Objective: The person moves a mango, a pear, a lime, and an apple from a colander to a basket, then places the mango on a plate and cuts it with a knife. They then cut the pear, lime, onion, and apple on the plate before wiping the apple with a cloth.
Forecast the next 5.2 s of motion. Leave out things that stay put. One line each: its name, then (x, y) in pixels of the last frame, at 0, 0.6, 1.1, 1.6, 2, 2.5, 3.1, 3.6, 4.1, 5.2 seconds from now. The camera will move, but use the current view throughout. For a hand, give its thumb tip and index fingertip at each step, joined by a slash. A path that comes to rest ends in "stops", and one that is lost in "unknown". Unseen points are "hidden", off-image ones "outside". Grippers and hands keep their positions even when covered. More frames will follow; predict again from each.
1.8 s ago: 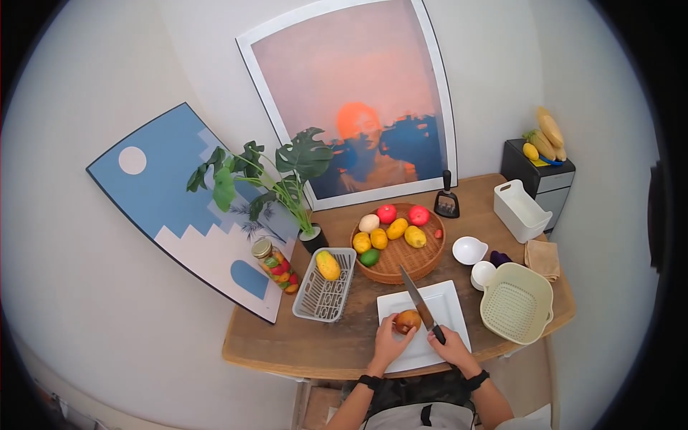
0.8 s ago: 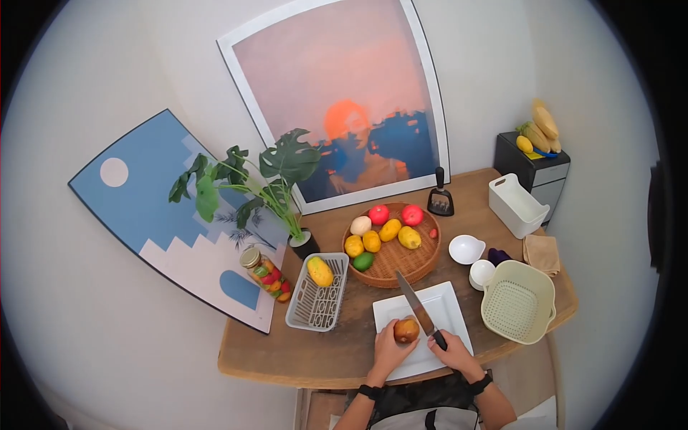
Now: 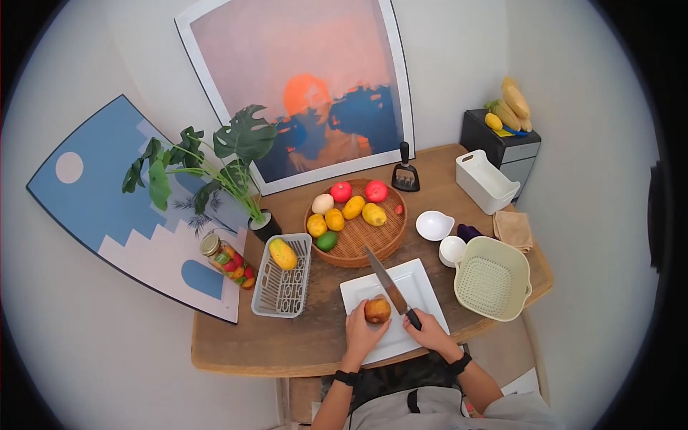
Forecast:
brown onion: (377, 311) (377, 311) (372, 310) (292, 288) (262, 290) (253, 322) (246, 349) (275, 286) (300, 296) (300, 296)
left hand: (390, 321)/(367, 299) (389, 320)/(365, 299) (385, 320)/(359, 300) (304, 298)/(268, 276) (371, 314)/(369, 307) (264, 327)/(256, 327) (253, 342)/(240, 339) (285, 284)/(273, 272) (289, 305)/(288, 318) (362, 312)/(352, 315)

